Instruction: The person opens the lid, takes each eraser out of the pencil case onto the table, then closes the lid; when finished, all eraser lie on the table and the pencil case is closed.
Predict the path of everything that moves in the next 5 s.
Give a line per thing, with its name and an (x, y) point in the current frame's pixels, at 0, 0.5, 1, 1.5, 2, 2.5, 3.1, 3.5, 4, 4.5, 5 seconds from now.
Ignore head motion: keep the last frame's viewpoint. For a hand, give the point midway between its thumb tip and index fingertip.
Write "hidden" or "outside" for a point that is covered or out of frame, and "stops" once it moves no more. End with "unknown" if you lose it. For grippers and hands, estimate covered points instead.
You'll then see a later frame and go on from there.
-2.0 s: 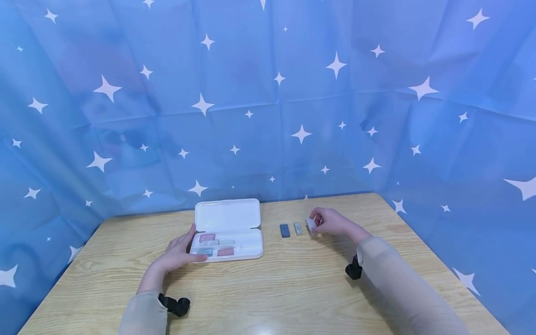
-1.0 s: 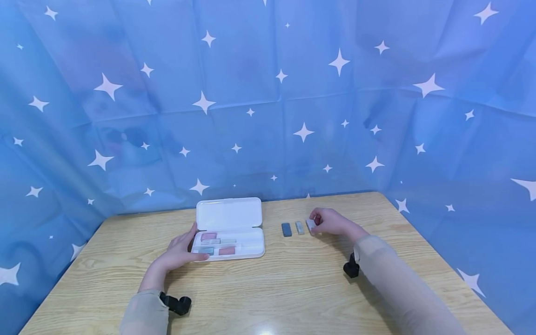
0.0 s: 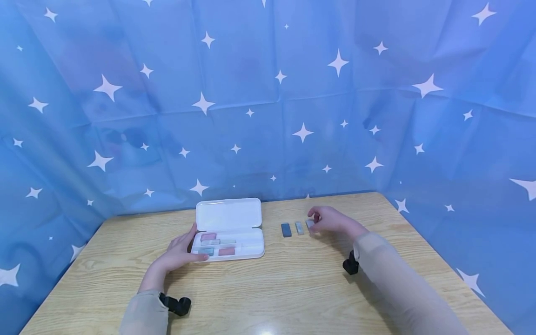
pale green eraser: (228, 241) (228, 241) (228, 241) (228, 241) (228, 241) (228, 241) (228, 241) (228, 241) (230, 240) (235, 233) (236, 232)
right hand: (315, 223) (294, 222) (260, 227) (239, 234) (237, 238) (235, 240) (235, 243) (236, 242) (236, 241) (241, 234) (243, 233)

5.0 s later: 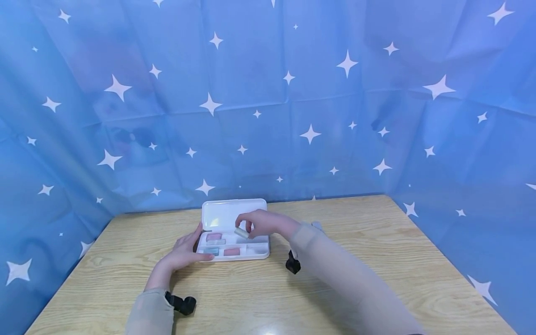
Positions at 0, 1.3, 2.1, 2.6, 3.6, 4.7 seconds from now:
pale green eraser: (241, 233) (278, 229) (307, 225) (318, 224) (332, 225) (331, 226)
right hand: (248, 234) (284, 229) (315, 226) (326, 226) (339, 225) (338, 227)

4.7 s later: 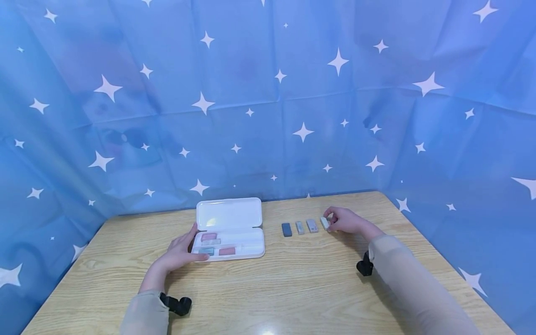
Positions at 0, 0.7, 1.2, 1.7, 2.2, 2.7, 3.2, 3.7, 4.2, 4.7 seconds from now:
right hand: (332, 223) (329, 217) (294, 220) (258, 228) (240, 240) (234, 249) (234, 252) (234, 252) (235, 250) (237, 243)

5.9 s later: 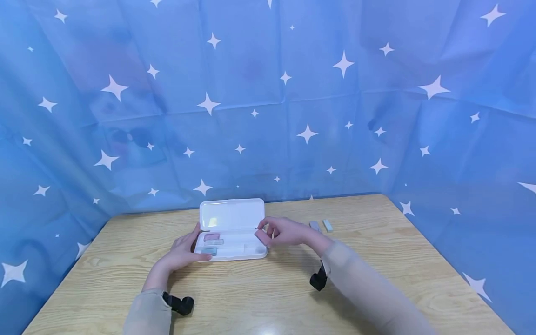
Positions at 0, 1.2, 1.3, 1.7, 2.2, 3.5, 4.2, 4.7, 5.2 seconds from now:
pink eraser: (263, 237) (290, 246) (291, 247) stops
right hand: (267, 237) (297, 250) (297, 250) (300, 250) (300, 250) (280, 242) (229, 242) (219, 249) (216, 251)

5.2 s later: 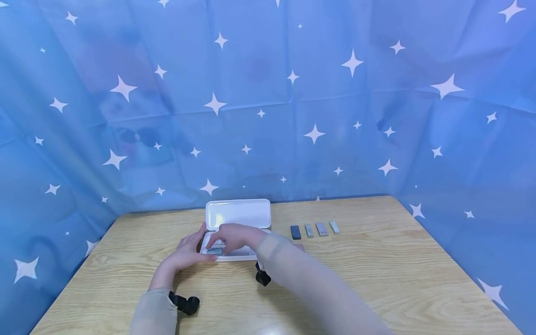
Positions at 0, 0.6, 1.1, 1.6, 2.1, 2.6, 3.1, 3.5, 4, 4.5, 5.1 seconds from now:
light blue eraser: (215, 251) (215, 251) (215, 251) (223, 248) (230, 242) (253, 241) (285, 241) (304, 243) (313, 243) (314, 245) (315, 249)
right hand: (222, 252) (220, 253) (222, 254) (229, 250) (237, 245) (258, 242) (292, 243) (310, 243) (319, 244) (321, 248) (320, 251)

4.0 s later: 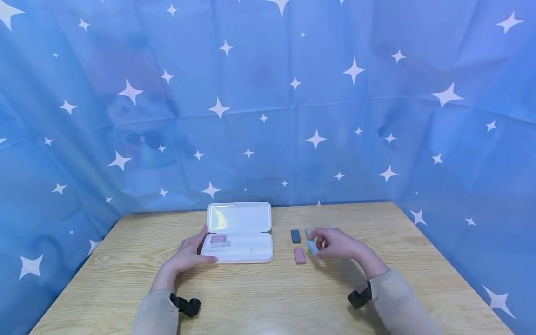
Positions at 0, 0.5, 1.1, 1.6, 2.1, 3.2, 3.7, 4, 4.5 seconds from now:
right hand: (319, 249) (321, 252) (320, 256) (317, 252) (276, 237) (231, 240) (227, 243) stops

